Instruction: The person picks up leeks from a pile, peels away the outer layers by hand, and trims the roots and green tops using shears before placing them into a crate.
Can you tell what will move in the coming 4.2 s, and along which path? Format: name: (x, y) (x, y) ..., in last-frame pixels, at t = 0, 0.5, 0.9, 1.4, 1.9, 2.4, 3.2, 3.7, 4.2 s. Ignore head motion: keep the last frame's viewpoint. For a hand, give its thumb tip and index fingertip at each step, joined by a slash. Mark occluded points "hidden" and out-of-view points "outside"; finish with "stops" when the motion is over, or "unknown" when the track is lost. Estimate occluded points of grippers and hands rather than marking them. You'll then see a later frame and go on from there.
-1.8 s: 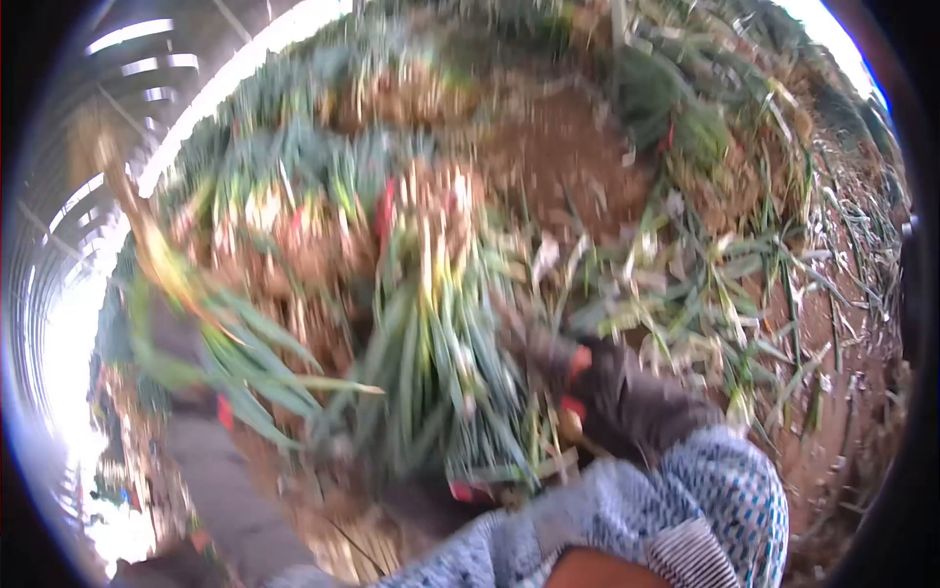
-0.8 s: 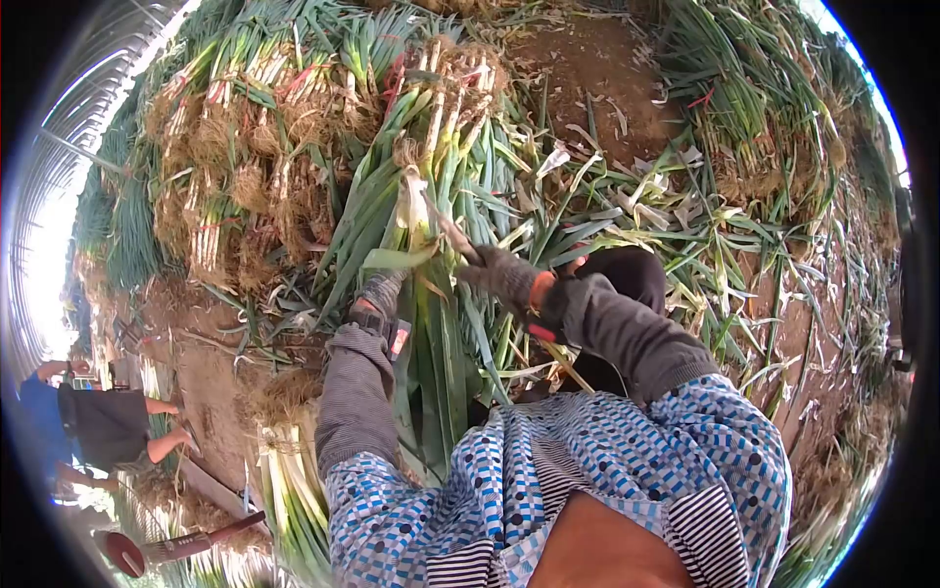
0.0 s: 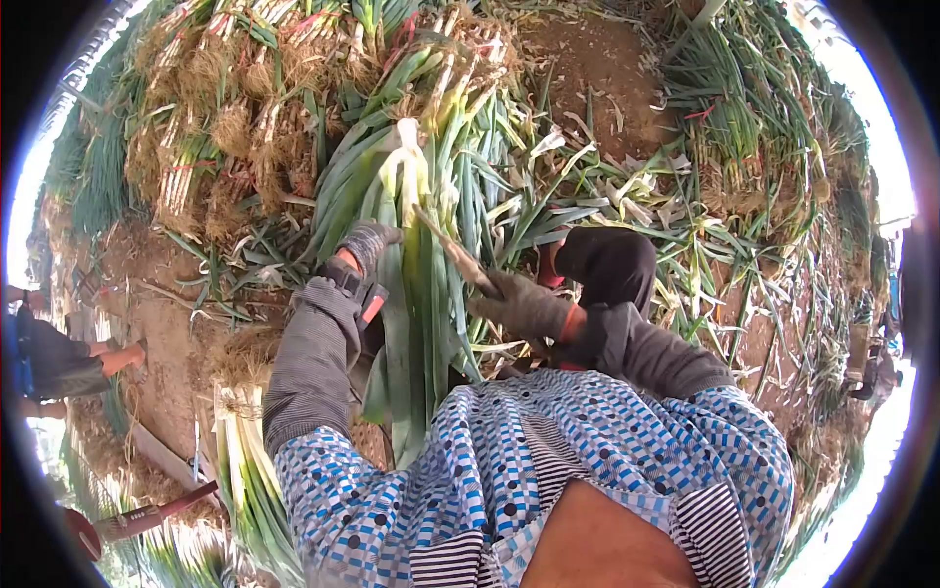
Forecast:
metal air nozzle peeling tool: (466, 265) (453, 198) (471, 238) (491, 275) (468, 199) (508, 294) (514, 304) hidden hidden
thick leek: (416, 243) (412, 225) (410, 243) (413, 253) (411, 254) (387, 266) (402, 407) (368, 455) (344, 498)
peeled outer leek leaf: hidden hidden hidden hidden hidden (456, 248) (445, 350) (574, 160) hidden
left hand: (400, 232)/(390, 231) (384, 211)/(374, 187) (415, 251)/(409, 249) (429, 254)/(418, 250) (422, 265)/(417, 256) (403, 285)/(396, 263) (428, 439)/(414, 381) (389, 485)/(383, 442) (359, 531)/(347, 501)
right hand: (471, 299)/(477, 279) (450, 239)/(463, 234) (472, 283)/(479, 269) (489, 321)/(492, 304) (445, 236)/(458, 229) (498, 318)/(495, 286) (436, 258)/(423, 233) (691, 49)/(699, 48) (469, 95)/(458, 83)

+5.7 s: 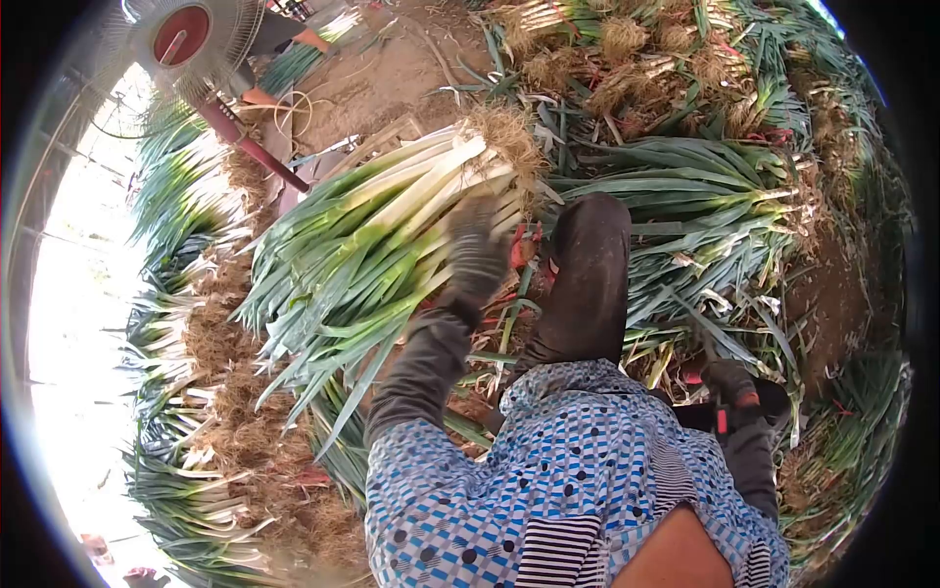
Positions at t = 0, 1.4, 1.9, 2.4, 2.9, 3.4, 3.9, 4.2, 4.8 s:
metal air nozzle peeling tool: hidden (770, 282) (774, 271) (771, 273) (783, 286) (730, 285) (755, 245) (751, 245) (716, 282)
pair of leeks: hidden (777, 205) (742, 178) (736, 184) (780, 166) (741, 233) (720, 236) (719, 234) (708, 231)
left hand: (506, 234)/(495, 199) (743, 272)/(743, 270) (724, 202)/(721, 194) (721, 202)/(715, 184) (771, 178)/(770, 171) (729, 253)/(728, 255) (709, 254)/(704, 243) (709, 248)/(704, 238) (698, 245)/(688, 225)
right hand: (707, 374)/(709, 367) (755, 306)/(763, 301) (767, 285)/(767, 287) (765, 293)/(767, 285) (782, 293)/(775, 293) (725, 303)/(737, 283) (745, 256)/(748, 261) (742, 257)/(748, 261) (708, 298)/(707, 298)

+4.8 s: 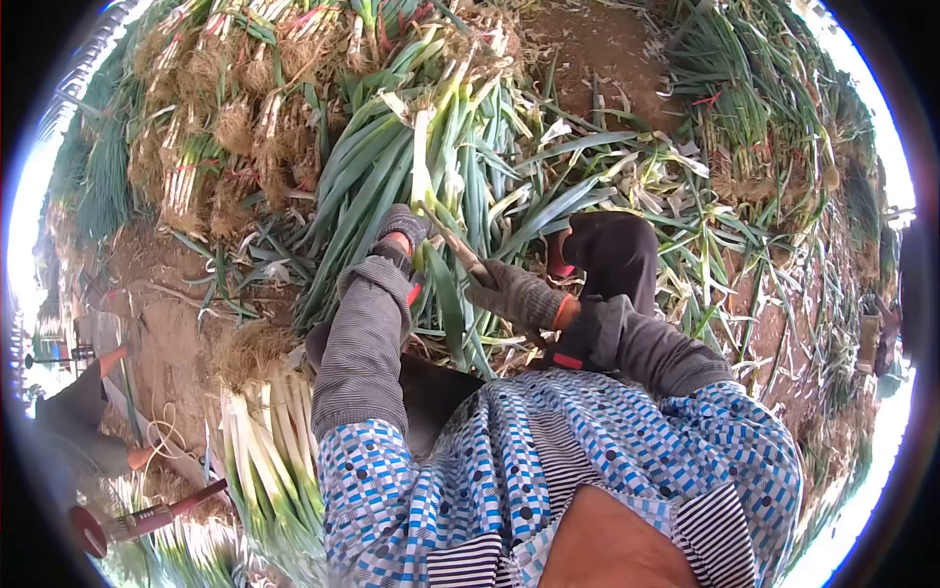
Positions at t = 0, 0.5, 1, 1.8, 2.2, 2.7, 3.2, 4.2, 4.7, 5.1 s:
metal air nozzle peeling tool: (464, 254) (447, 182) (506, 128) (536, 127) (482, 194) (431, 163) (431, 180) (491, 266) stops
pair of leeks: (420, 206) (414, 215) (296, 161) (435, 139) (406, 149) (400, 215) (404, 237) (409, 299) (469, 259) (507, 298)
left hand: (429, 224)/(406, 217) (431, 230)/(415, 227) (307, 130)/(308, 137) (448, 153)/(428, 142) (432, 163)/(421, 162) (420, 223)/(410, 224) (421, 244)/(419, 250) (425, 315)/(418, 278) (487, 273)/(480, 259) (522, 305)/(505, 285)
right hand: (465, 296)/(472, 279) (442, 209)/(459, 199) (504, 158)/(509, 143) (548, 136)/(548, 130) (509, 222)/(504, 203) (432, 187)/(445, 176) (429, 210)/(442, 197) (488, 196)/(482, 194) (500, 105)/(464, 123) (656, 41)/(656, 21)

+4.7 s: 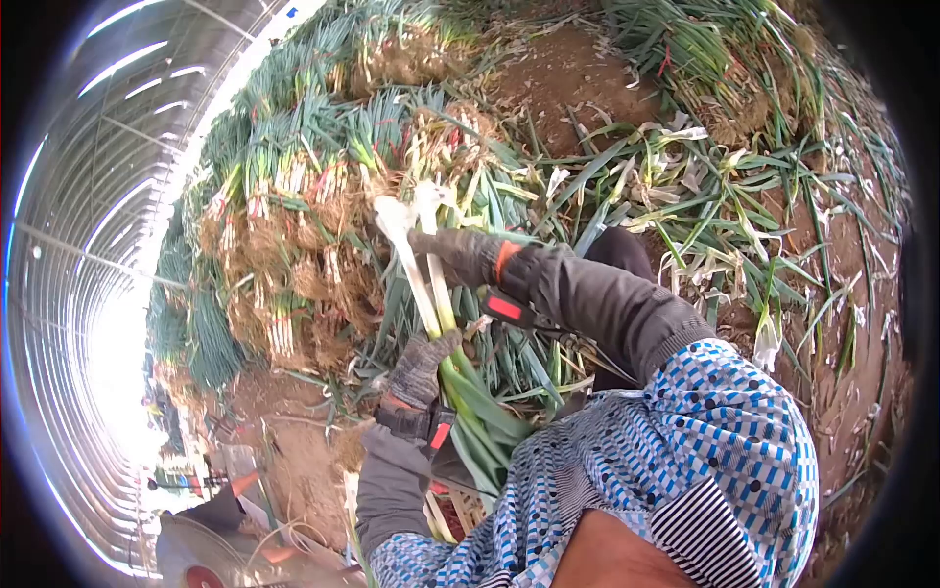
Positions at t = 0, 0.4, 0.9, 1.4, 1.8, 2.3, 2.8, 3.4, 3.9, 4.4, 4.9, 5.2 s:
metal air nozzle peeling tool: (514, 326) (514, 326) (514, 326) (514, 326) (514, 326) (514, 326) (514, 326) (514, 326) (529, 336) (518, 289) (490, 257) (490, 228)
pair of leeks: (442, 332) (460, 345) (247, 330) (238, 354) (254, 356) (262, 361) (161, 444) (269, 566) (356, 533) (358, 524) (358, 524) hidden
small bunch of leeks: hidden hidden hidden hidden hidden hidden hidden hidden hidden hidden (418, 234) (413, 215)
left hand: (453, 337)/(455, 329) (452, 350)/(450, 342) (285, 285)/(285, 276) (255, 308)/(246, 287) (267, 319)/(257, 295) (275, 315)/(271, 295) (166, 409)/(170, 392) (281, 566)/(269, 559) (365, 526)/(348, 528) (428, 353)/(421, 340) (490, 268)/(488, 258) (421, 236)/(415, 233)
right hand: (413, 232)/(408, 249) (515, 86)/(508, 67) (612, 157)/(609, 146) (372, 216)/(373, 221) (333, 304)/(334, 295) (440, 195)/(441, 189) (490, 183)/(480, 179) (479, 277)/(480, 273) (567, 342)/(557, 337) (562, 320)/(558, 312) (498, 298)/(500, 287) (498, 260)/(509, 246)

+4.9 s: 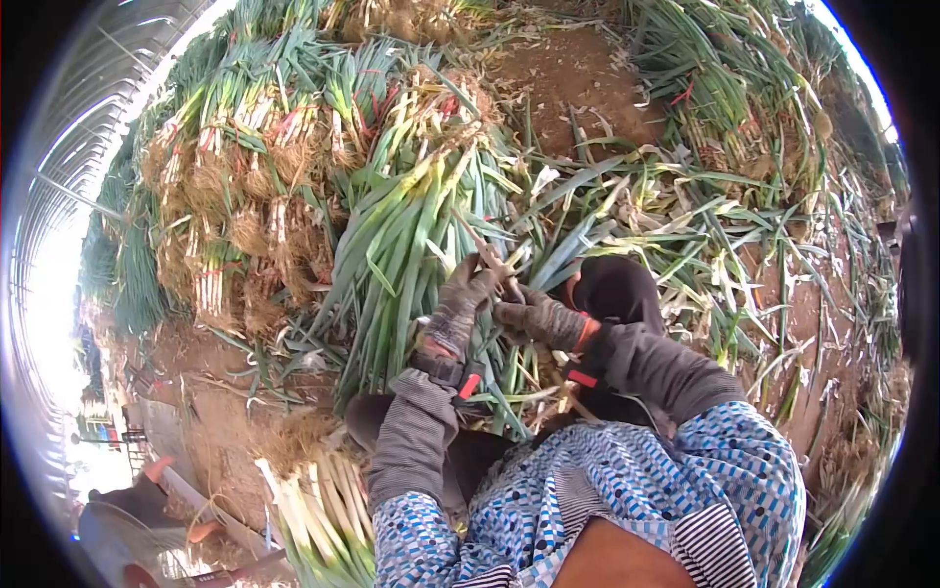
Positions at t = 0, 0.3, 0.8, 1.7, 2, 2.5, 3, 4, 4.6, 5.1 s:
metal air nozzle peeling tool: (492, 260) (491, 228) (492, 230) (451, 237) (451, 235) (460, 227) (500, 222) (507, 227) (455, 278) (443, 229)
small bunch of leeks: (407, 213) (394, 185) (389, 186) (422, 270) (421, 271) (424, 267) (330, 213) (418, 200) (413, 250) (409, 247)
left hand: (488, 272)/(484, 260) (395, 210)/(388, 205) (383, 201)/(372, 187) (440, 283)/(421, 276) (431, 280)/(421, 279) (440, 283)/(423, 276) (355, 226)/(342, 224) (418, 218)/(403, 215) (419, 267)/(420, 265) (412, 263)/(415, 259)
right hand: (496, 313)/(493, 296) (495, 264)/(505, 247) (496, 263)/(507, 248) (456, 275)/(470, 263) (457, 274)/(473, 259) (460, 270)/(469, 249) (501, 268)/(506, 249) (511, 251)/(517, 244) (460, 308)/(473, 299) (444, 257)/(459, 252)

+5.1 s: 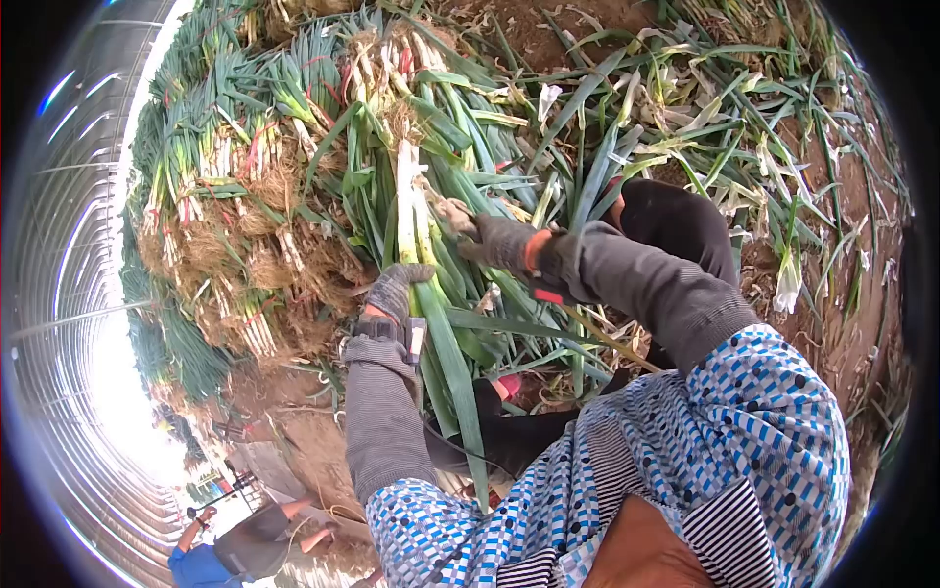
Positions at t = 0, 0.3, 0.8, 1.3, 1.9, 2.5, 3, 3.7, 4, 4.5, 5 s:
metal air nozzle peeling tool: (452, 216) (462, 209) (504, 294) (504, 287) (539, 173) (516, 189) (476, 290) (426, 245) (469, 314) (428, 237) (419, 235)
small bunch of leeks: (419, 265) (419, 265) (404, 326) (438, 347) (307, 258) (410, 261) (395, 272) (401, 297) (405, 309) (405, 296) (414, 287)
left hand: (431, 271)/(434, 262) (434, 275)/(435, 267) (420, 333)/(421, 317) (465, 367)/(458, 350) (325, 264)/(318, 264) (421, 271)/(410, 267) (411, 286)/(412, 273) (415, 306)/(416, 293) (413, 312)/(418, 303) (424, 301)/(423, 296) (437, 291)/(431, 287)
right hand: (463, 254)/(479, 236) (464, 256)/(480, 235) (516, 345)/(515, 308) (538, 338)/(523, 297) (543, 215)/(545, 199) (524, 237)/(534, 219) (493, 322)/(501, 307) (432, 274)/(438, 259) (477, 342)/(490, 320) (436, 273)/(457, 254) (418, 273)/(426, 255)

